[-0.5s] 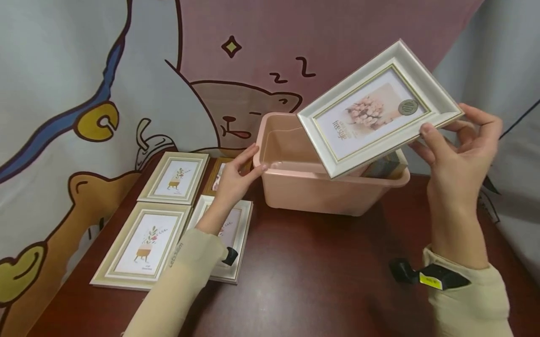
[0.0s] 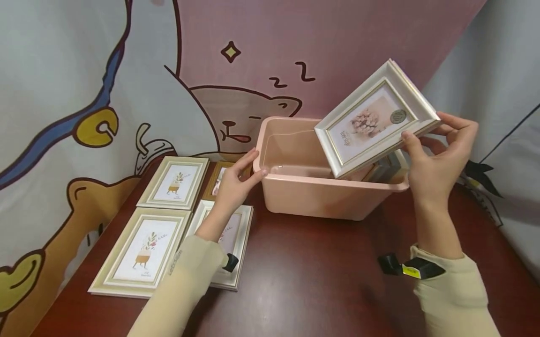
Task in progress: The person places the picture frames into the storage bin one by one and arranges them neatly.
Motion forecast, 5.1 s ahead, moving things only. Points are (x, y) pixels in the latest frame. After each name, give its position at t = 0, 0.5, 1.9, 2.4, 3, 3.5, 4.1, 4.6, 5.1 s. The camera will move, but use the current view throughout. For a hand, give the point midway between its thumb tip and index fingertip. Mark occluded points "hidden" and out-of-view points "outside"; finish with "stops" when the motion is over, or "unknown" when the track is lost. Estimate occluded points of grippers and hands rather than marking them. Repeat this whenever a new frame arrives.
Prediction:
white picture frame with pink flower photo: (373, 122) (359, 143) (350, 161) (356, 163) stops
white picture frame with plant print: (226, 240) (226, 240) (226, 240) (226, 240) (226, 240) (226, 240) (217, 255) (236, 268) (256, 273)
right hand: (430, 121) (399, 138) (373, 173) (316, 216) (269, 225) (255, 212) (253, 224) (271, 235) (292, 232)

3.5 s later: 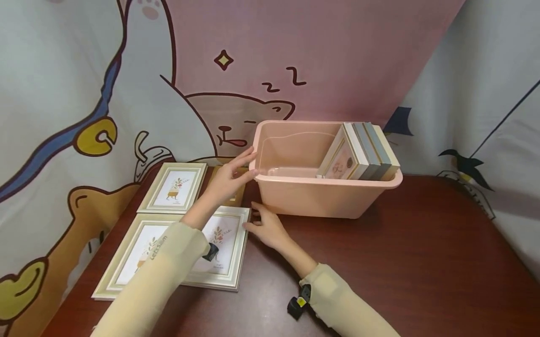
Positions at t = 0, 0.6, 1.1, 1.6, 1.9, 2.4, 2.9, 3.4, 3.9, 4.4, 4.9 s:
white picture frame with plant print: (218, 244) (216, 254) (234, 266) (253, 269) (274, 264) (303, 223) (338, 132) (346, 115) (338, 137) (333, 156) (331, 159)
right hand: (253, 214) (251, 225) (269, 235) (290, 231) (312, 224) (362, 189) (418, 124) (411, 105) (383, 122) (358, 148) (353, 156)

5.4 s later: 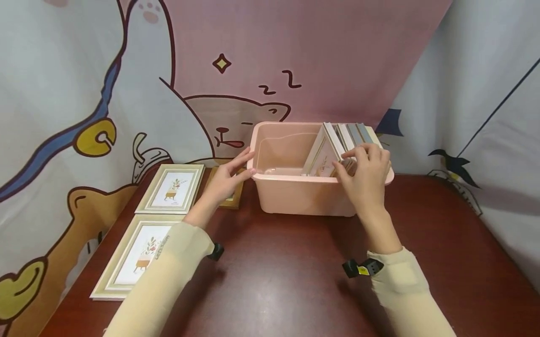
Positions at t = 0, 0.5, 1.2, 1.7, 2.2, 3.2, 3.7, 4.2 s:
cream picture frame with plant print: (143, 256) (143, 256) (143, 256) (143, 256) (154, 257) (175, 244) (197, 212) (219, 156)
left hand: (260, 161) (258, 160) (167, 175) (140, 205) (141, 228) (150, 212) (160, 188) (174, 126)
right hand: (350, 159) (387, 166) stops

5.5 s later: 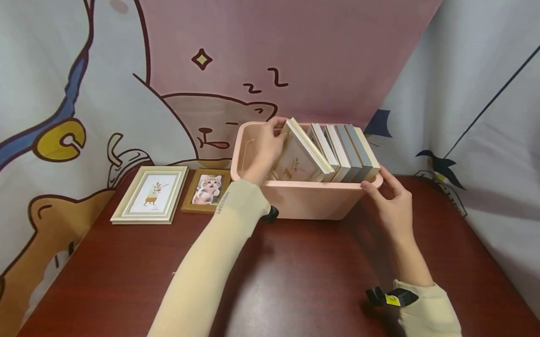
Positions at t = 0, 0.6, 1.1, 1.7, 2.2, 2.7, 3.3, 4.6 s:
cream picture frame with plant print: (301, 158) (307, 159) (312, 158) stops
small brown frame with kitten photo: (207, 190) (207, 190) (207, 190) (207, 190) (207, 190) (207, 190) (212, 191) (196, 151)
left hand: (294, 126) (306, 146) (318, 168) (305, 151) (208, 129) (189, 158) (205, 187) (183, 146)

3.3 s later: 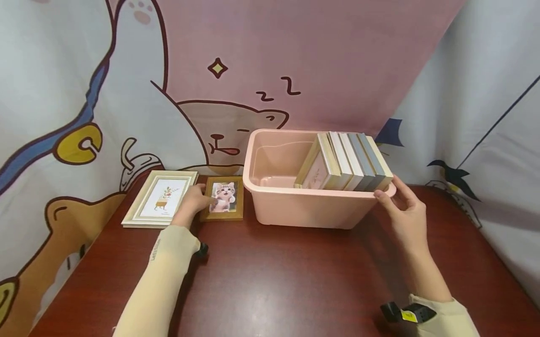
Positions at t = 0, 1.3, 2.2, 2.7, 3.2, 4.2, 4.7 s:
small brown frame with kitten photo: (223, 197) (210, 156) (292, 140) (314, 167) (315, 173) (312, 171) (306, 176)
left hand: (215, 192) (196, 152) (280, 128) (308, 154) (313, 175) (317, 175) (283, 144)

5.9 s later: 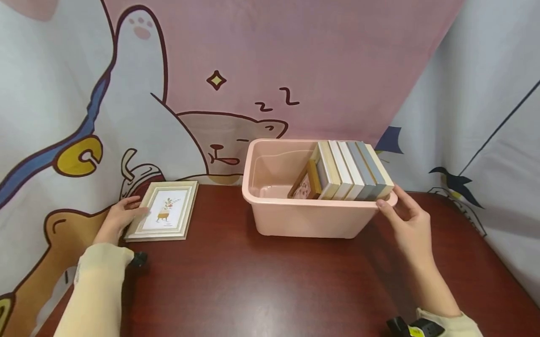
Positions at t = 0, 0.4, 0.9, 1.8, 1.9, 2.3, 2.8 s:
cream picture frame with plant print: (165, 210) (166, 214) (156, 218) (176, 132) (192, 126) (267, 130) (298, 161)
left hand: (148, 203) (146, 215) (139, 205) (154, 131) (169, 123) (238, 120) (278, 141)

